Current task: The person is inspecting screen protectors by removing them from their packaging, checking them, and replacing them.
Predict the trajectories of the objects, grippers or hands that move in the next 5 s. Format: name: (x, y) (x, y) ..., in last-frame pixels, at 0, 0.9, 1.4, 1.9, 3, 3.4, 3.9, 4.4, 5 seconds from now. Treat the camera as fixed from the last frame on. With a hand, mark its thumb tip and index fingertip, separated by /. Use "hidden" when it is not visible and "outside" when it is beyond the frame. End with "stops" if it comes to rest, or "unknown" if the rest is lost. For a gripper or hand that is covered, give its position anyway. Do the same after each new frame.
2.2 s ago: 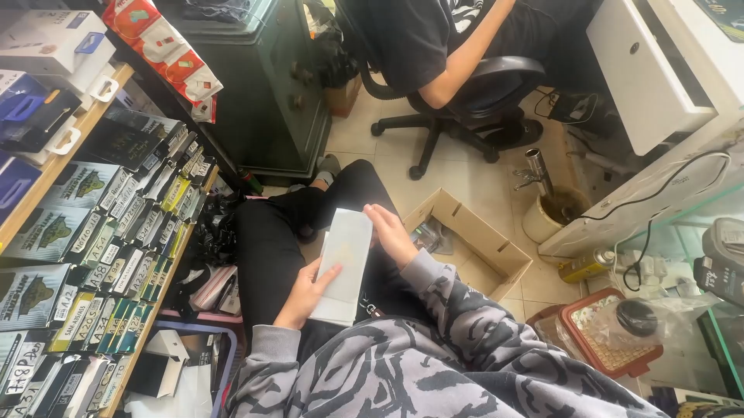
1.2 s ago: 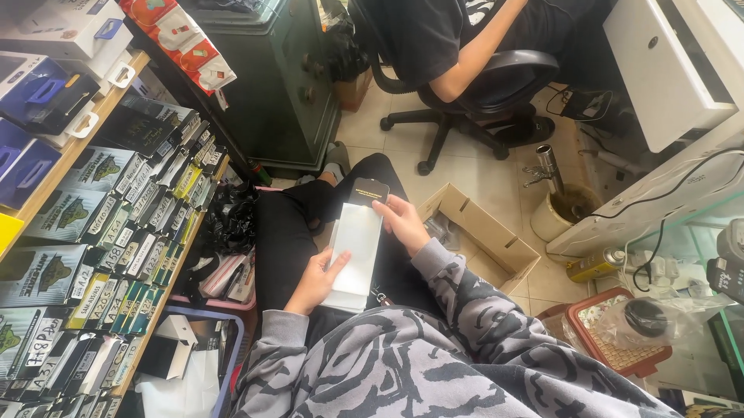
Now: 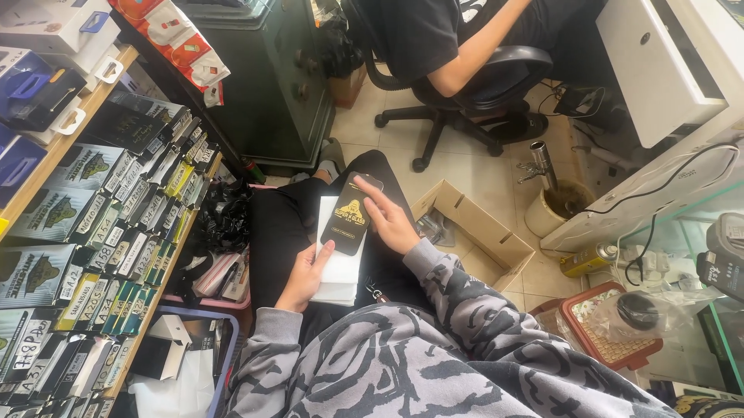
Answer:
right hand: (369, 200)/(356, 180) (366, 195)/(364, 169) (342, 230)/(325, 208) (356, 209)/(341, 198) (345, 220)/(327, 217) (364, 198)/(365, 168) (341, 234)/(324, 227) (359, 201)/(362, 170) (345, 228)/(328, 219)

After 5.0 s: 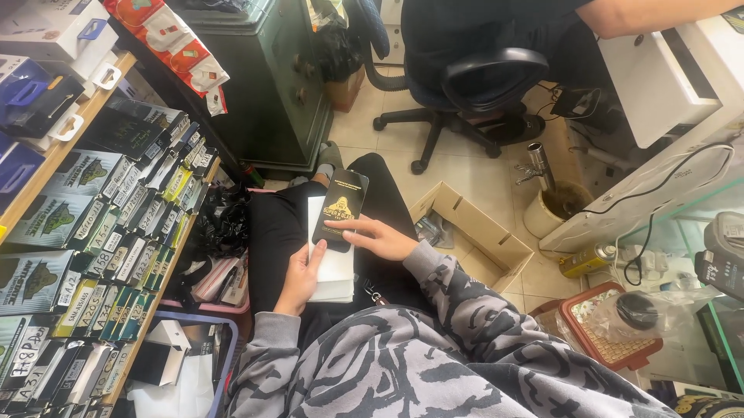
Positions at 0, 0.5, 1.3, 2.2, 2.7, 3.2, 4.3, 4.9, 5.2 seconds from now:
black screen protector with gold logo: (341, 209) (343, 211) (344, 211) (345, 212) (353, 219) (343, 213) (324, 204) (345, 218) (338, 216)
right hand: (343, 231)/(326, 222) (348, 219)/(341, 188) (361, 205)/(349, 188) (335, 246)/(317, 237) (361, 199)/(363, 172) (338, 234)/(322, 218) (336, 247)/(317, 246) (355, 207)/(356, 178) (333, 243)/(317, 230)

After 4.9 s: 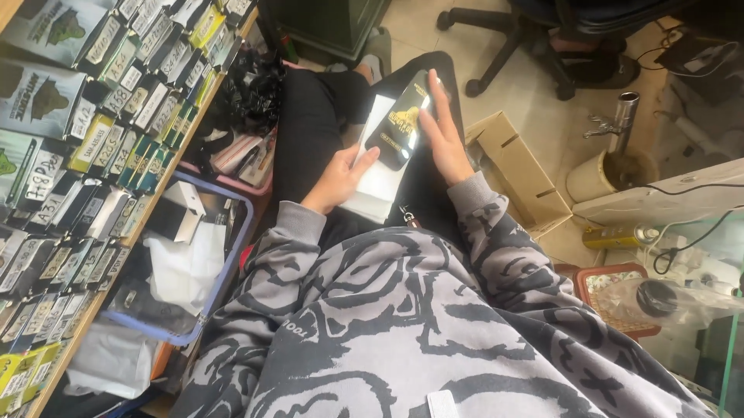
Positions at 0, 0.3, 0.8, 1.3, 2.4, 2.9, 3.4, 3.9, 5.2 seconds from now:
black screen protector with gold logo: (403, 120) (397, 115) (404, 125) (390, 106) (394, 108) (395, 103) (413, 125) (403, 113) (400, 107)
left hand: (376, 151)/(384, 159) (374, 144)/(379, 161) (381, 153)/(382, 169) (366, 139)/(372, 158) (372, 138)/(377, 160) (374, 135)/(381, 159) (384, 152)/(386, 171) (376, 143)/(380, 161) (374, 136)/(377, 159)
right hand: (423, 109)/(431, 72) (385, 146)/(368, 125) (427, 104)/(427, 73) (382, 152)/(369, 124) (380, 150)/(376, 109) (399, 134)/(384, 111) (431, 105)/(438, 69) (387, 151)/(367, 136) (396, 135)/(376, 128)

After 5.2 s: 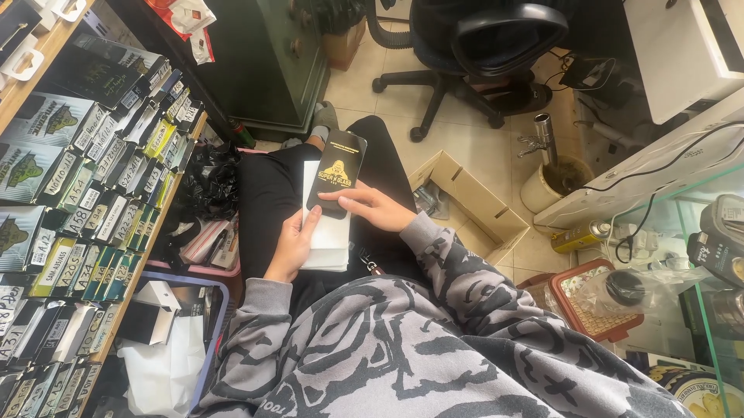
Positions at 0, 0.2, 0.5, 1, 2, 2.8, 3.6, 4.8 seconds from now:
black screen protector with gold logo: (337, 173) (343, 179) (347, 182) (348, 184) (345, 180) (343, 180) (342, 178) (361, 167)
stack of white sleeves: (325, 255) (327, 260) (328, 262) (328, 264) (328, 262) (327, 260) (328, 261) (310, 197)
right hand: (337, 197)/(320, 195) (348, 179)/(330, 170) (357, 171)/(355, 144) (360, 168)/(360, 137) (352, 174)/(341, 153) (330, 215)/(313, 204) (357, 178)/(370, 145) (365, 161)/(371, 164)

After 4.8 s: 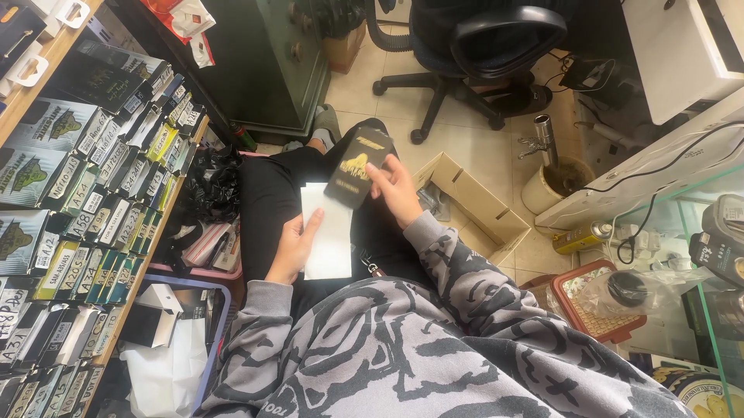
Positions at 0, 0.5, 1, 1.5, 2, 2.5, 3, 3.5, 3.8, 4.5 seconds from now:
black screen protector with gold logo: (359, 167) (368, 149) (358, 156) (341, 173) (336, 182) hidden hidden hidden hidden hidden
white protective sleeve: (328, 233) (333, 234) (333, 236) (330, 239) (326, 237) (334, 221) (406, 157) (473, 245) (464, 250) hidden
stack of white sleeves: (309, 197) (313, 198) (313, 196) (312, 198) (306, 201) (311, 204) (335, 230) (339, 230) (338, 230) (329, 226)
left hand: (322, 205)/(331, 220) (340, 216)/(341, 227) (332, 213)/(339, 223) (334, 216)/(342, 224) (323, 210)/(333, 221) (323, 207)/(333, 216) (331, 217)/(340, 214) (340, 221)/(346, 215) (340, 221)/(344, 213) (321, 219)/(329, 210)
right hand: (364, 161)/(369, 164) (378, 159)/(386, 143) (366, 163)/(367, 154) (350, 189)/(358, 147) (349, 197)/(347, 179) (351, 192)/(350, 181) (428, 149)/(432, 141) (483, 243)/(492, 236) (475, 252)/(478, 243) (444, 212)/(443, 199)

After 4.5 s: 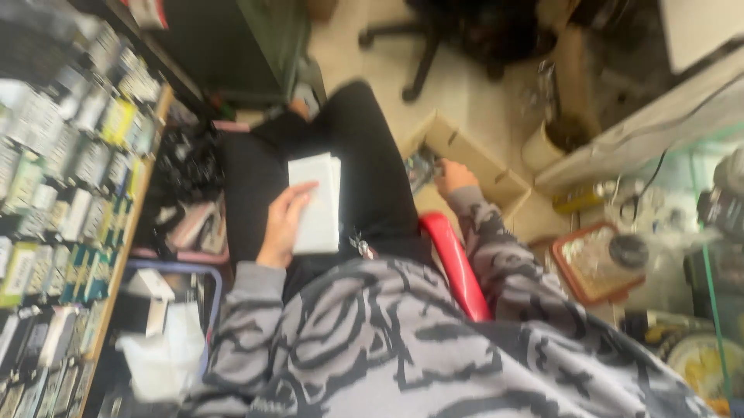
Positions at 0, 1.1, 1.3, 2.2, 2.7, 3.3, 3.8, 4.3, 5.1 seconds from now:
stack of white sleeves: (315, 203) (309, 199) (310, 198) (313, 200) (313, 199) (310, 214) (300, 205) (308, 211) (312, 215)
black screen protector with gold logo: hidden hidden hidden (321, 132) (360, 107) (319, 157) (299, 152) (316, 155) (321, 158)
left hand: (306, 195)/(315, 185) (300, 187)/(308, 184) (302, 189)/(310, 192) (315, 197)/(318, 197) (312, 194)/(314, 194) (304, 187)/(316, 201) (286, 182)/(301, 191) (301, 183)/(312, 197) (303, 187)/(313, 200)
right hand: (439, 178)/(438, 164) (308, 161)/(314, 137) (316, 148)/(317, 140) (326, 133)/(328, 144) (391, 96)/(384, 114) (330, 134)/(340, 102) (297, 187)/(277, 179) (328, 139)/(324, 105) (324, 139)/(321, 105)

